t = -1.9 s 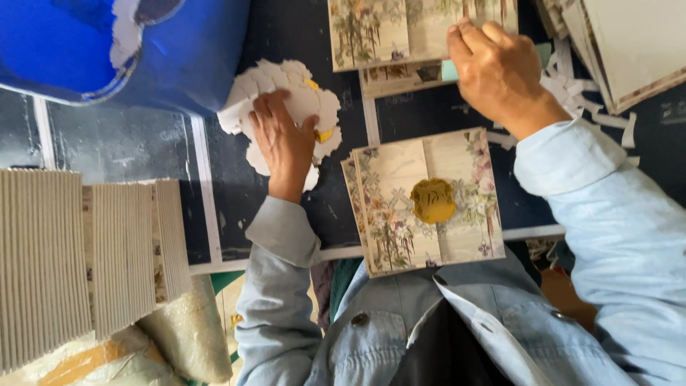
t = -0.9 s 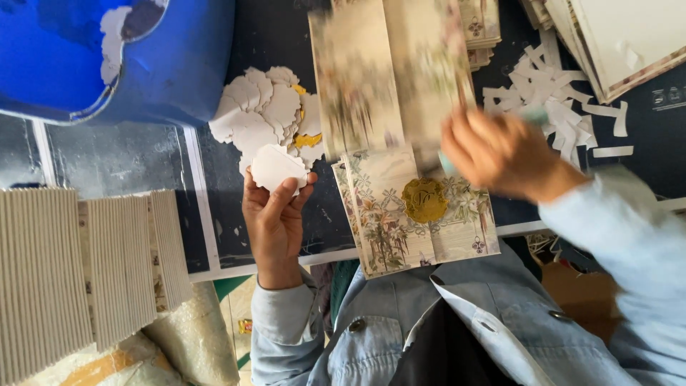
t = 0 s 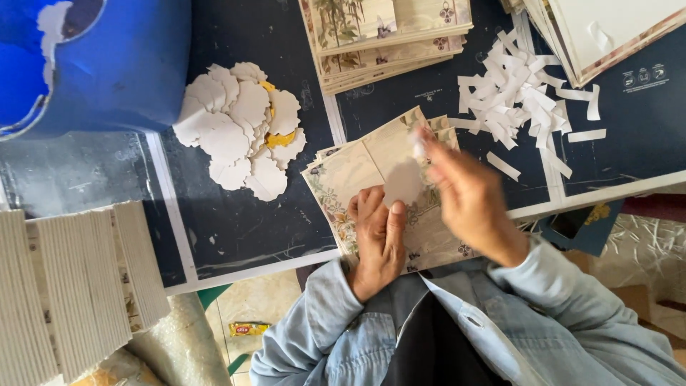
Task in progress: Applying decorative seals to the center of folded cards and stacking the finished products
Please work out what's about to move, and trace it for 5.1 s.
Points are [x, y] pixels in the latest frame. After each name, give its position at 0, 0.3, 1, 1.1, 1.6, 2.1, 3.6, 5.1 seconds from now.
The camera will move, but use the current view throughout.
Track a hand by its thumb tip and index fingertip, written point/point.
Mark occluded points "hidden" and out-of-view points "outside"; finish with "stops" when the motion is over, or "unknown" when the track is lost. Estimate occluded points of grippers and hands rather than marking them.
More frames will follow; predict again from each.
mint green utility knife: [484, 150] [507, 148] [459, 183] [451, 187] [433, 190] [495, 63] [474, 190] [454, 193]
floral folded card: hidden hidden hidden hidden hidden [385, 25] [406, 194] [406, 194]
gold seal with white back: [403, 182] [412, 165] [412, 200] [409, 203] [404, 202] [406, 204] hidden hidden
gold seal with white back: hidden hidden hidden hidden hidden hidden [253, 161] [377, 173]
left hand: [394, 206]/[409, 210] [398, 182]/[405, 206] [382, 188]/[380, 181] [392, 201]/[383, 206] [398, 201]/[377, 217] [392, 200]/[372, 213] [254, 169]/[249, 166] [390, 186]/[395, 185]
right hand: [432, 168]/[421, 133] [458, 167]/[518, 95] [434, 193]/[436, 185] [430, 195]/[426, 183] [427, 195]/[422, 176] [462, 10]/[472, 18] [463, 204]/[457, 162] [443, 177]/[443, 176]

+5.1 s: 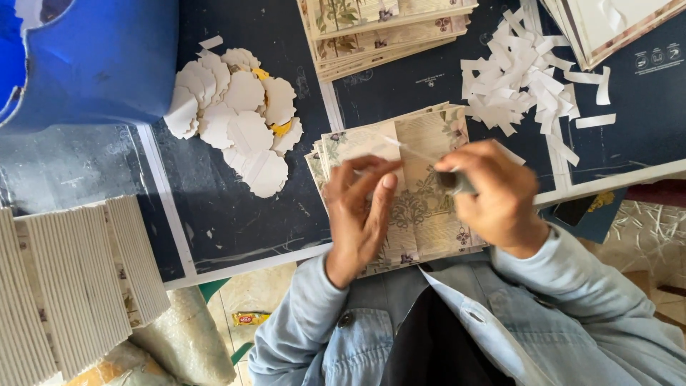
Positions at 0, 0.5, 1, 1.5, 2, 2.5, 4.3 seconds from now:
mint green utility knife: [456, 182] [452, 175] [438, 175] [431, 168] [449, 164] [508, 29] [561, 190]
gold seal with white back: [375, 163] [412, 191] [411, 190] [410, 189] [427, 186] [427, 186] hidden
white backing strip: [407, 148] [391, 189] [396, 182] [401, 176] [407, 169] [407, 140] hidden
left hand: [389, 176]/[394, 174] [393, 191]/[383, 199] [390, 189]/[376, 205] [394, 188]/[375, 204] [407, 170]/[398, 181] [341, 152]/[320, 143] [258, 176]/[219, 183]
right hand: [444, 166]/[444, 165] [432, 179]/[429, 169] [431, 177]/[430, 170] [426, 179]/[429, 161] [434, 175]/[446, 160] [466, 49]/[490, 31] [544, 201]/[547, 166]

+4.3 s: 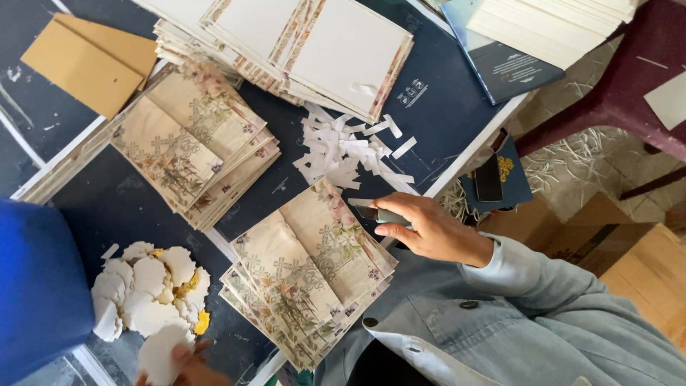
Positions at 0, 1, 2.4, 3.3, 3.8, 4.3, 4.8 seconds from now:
mint green utility knife: [386, 217] hidden [392, 148] [323, 229] [319, 238] [269, 98] [364, 184]
floral folded card: [188, 134] [188, 134] [188, 134] [188, 134] [188, 134] [211, 142] [279, 183]
gold seal with white back: [164, 354] [283, 258] [290, 266] [299, 259] [309, 260] stops
left hand: [168, 338]/[139, 363] [294, 264]/[290, 263] [281, 280]/[299, 266] [292, 266]/[293, 274] [308, 264]/[299, 283] [258, 282]/[251, 292] [199, 313]/[158, 342]
right hand: [378, 231]/[369, 205] [405, 131]/[380, 91] [372, 152]/[376, 101] [306, 245]/[297, 234] [312, 242]/[305, 243] [250, 125]/[254, 84] [357, 198]/[357, 199]

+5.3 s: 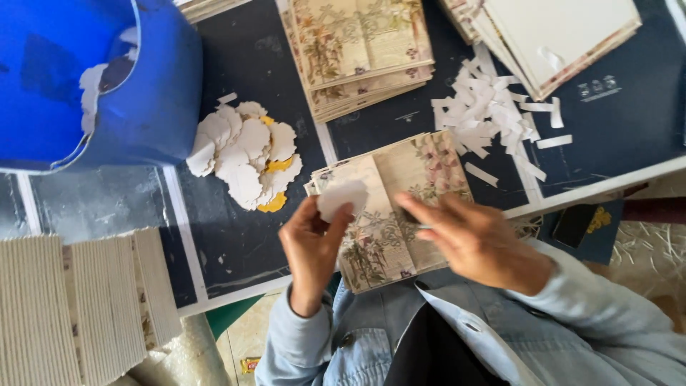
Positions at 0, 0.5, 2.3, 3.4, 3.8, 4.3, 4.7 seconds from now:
mint green utility knife: [427, 228] hidden hidden [501, 209] [474, 206] [403, 211] [474, 179]
floral folded card: [362, 34] [362, 34] [367, 58] [392, 194] [392, 217] stops
gold seal with white back: [342, 200] [386, 202] [404, 216] hidden hidden hidden hidden
gold seal with white back: hidden hidden hidden [216, 177] [275, 187] [388, 200] [390, 205]
left hand: [351, 210]/[341, 203] [383, 207]/[380, 228] [196, 163]/[183, 170] [217, 181]/[203, 186] [284, 198]/[268, 182] [388, 214]/[384, 216] [390, 214]/[383, 186]
right hand: [419, 233]/[400, 198] [435, 175]/[423, 144] [415, 41]/[435, 37] [476, 220]/[473, 221] [467, 218]/[458, 181] [408, 217]/[384, 186] [436, 197]/[468, 137]

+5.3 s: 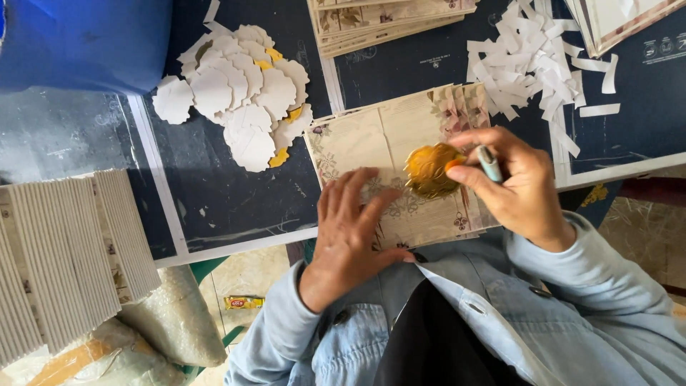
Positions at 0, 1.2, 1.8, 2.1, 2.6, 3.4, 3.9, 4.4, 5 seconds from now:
mint green utility knife: [488, 163] outside [551, 124] [529, 182] [501, 177] [525, 122] [446, 169] [428, 147] [461, 70]
floral folded card: [388, 169] [395, 153] [402, 196] hidden hidden hidden hidden hidden hidden
floral folded card: hidden outside [427, 62] [398, 168] [390, 169] stops
gold seal with white back: [433, 172] [396, 155] [396, 155] hidden hidden hidden hidden hidden hidden
gold seal with white back: [173, 100] [173, 100] [173, 100] [174, 103] [301, 129] [414, 168] [404, 181] [397, 168] [395, 168]
left hand: [412, 257]/[397, 196] [384, 182]/[354, 186] [302, 150]/[287, 129] [192, 108]/[147, 107] [299, 143]/[290, 135] [407, 181]/[398, 143] [388, 176]/[379, 179] [384, 158]/[366, 173] [379, 156]/[345, 181]
right hand: [453, 169]/[453, 140] outside [530, 126]/[531, 122] [496, 194]/[500, 173] [483, 195]/[485, 148] [468, 145]/[509, 94] [420, 165]/[417, 158] [414, 146]/[422, 152] [424, 76]/[458, 74]

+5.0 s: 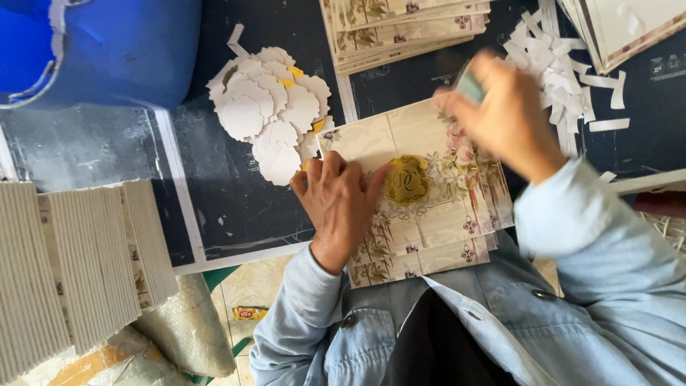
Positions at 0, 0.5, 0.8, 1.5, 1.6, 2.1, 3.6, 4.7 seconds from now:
mint green utility knife: [467, 86] [523, 12] [554, 62] [431, 198] [426, 193] [514, 134] hidden [486, 184]
floral folded card: [407, 11] outside [454, 27] [410, 196] [410, 196] [410, 196] [410, 196] hidden
floral folded card: hidden hidden hidden outside outside outside [406, 7] [410, 201]
gold seal with white back: hidden [237, 109] [236, 115] [417, 181] [416, 179] [411, 171] [414, 203] hidden
left hand: [389, 167]/[356, 190] [255, 120]/[218, 119] [252, 123]/[212, 126] [410, 198]/[411, 192] [415, 198]/[415, 194] [403, 186]/[405, 174] [387, 189]/[364, 179] [359, 175]/[357, 181]
right hand: [431, 91]/[465, 89] outside [523, 82]/[520, 58] [437, 213]/[437, 169] [431, 207]/[425, 166] [480, 152]/[516, 92] outside [485, 200]/[477, 159]

